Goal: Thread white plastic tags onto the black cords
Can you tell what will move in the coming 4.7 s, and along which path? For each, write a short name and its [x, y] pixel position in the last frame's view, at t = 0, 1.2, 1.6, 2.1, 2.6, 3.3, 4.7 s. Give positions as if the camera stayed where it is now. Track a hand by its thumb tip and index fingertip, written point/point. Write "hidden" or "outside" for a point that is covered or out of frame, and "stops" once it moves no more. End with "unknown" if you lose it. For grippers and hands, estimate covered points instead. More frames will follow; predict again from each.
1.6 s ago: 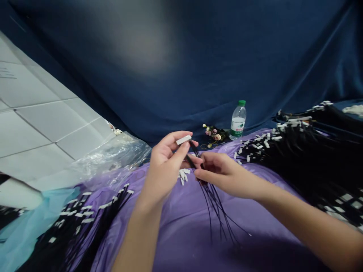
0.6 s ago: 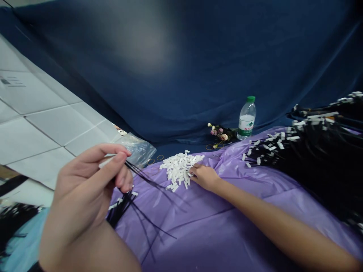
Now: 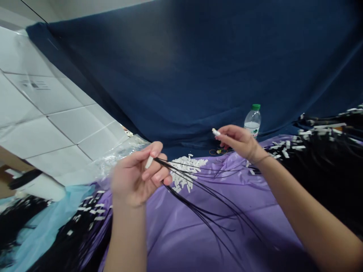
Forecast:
bundle of black cords with white end tag: [193, 193] [241, 233] [243, 231] [245, 230] [244, 231] [244, 231] [245, 234]
small white plastic tag: [216, 132] [233, 189] [231, 185] [229, 184] [229, 185] [229, 187] [232, 189]
left hand: [156, 150]/[152, 158] [232, 183]/[230, 193] [231, 181]/[231, 190] [230, 180]/[230, 190] [229, 181]/[229, 190] [230, 182]/[229, 192] [234, 184]/[233, 193]
right hand: [218, 137]/[216, 135] [231, 192]/[230, 189] [235, 212]/[237, 213] [249, 194]/[243, 195] [283, 156]/[279, 158] [252, 182]/[248, 182] [245, 196]/[243, 198]

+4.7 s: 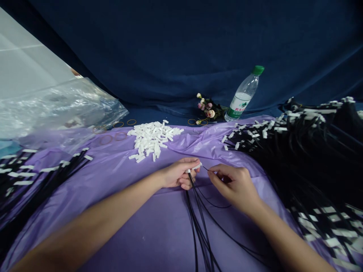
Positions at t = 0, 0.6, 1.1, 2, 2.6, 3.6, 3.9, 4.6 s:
small white plastic tag: [198, 166] [198, 169] [198, 169] [199, 167] [200, 168] hidden hidden [193, 157]
left hand: [202, 161]/[198, 170] [202, 167]/[198, 172] [202, 166]/[199, 172] [204, 164]/[199, 171] [205, 165]/[198, 172] [206, 167]/[200, 173] [207, 168]/[201, 173] [196, 152]/[196, 160]
right hand: [210, 174]/[207, 176] [210, 175]/[208, 177] [211, 175]/[208, 178] [213, 174]/[209, 174] [211, 175]/[208, 173] [209, 175]/[209, 179] [210, 175]/[208, 178] [211, 185]/[208, 185]

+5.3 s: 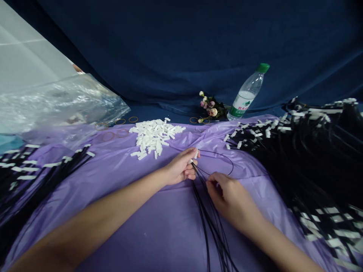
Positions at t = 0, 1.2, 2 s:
small white plastic tag: [196, 155] [199, 160] [200, 162]
left hand: [198, 149]/[198, 156] [203, 155]/[202, 161] [204, 157]/[202, 163]
right hand: [210, 183]/[209, 188] [234, 166]/[232, 165] [219, 174]/[218, 178]

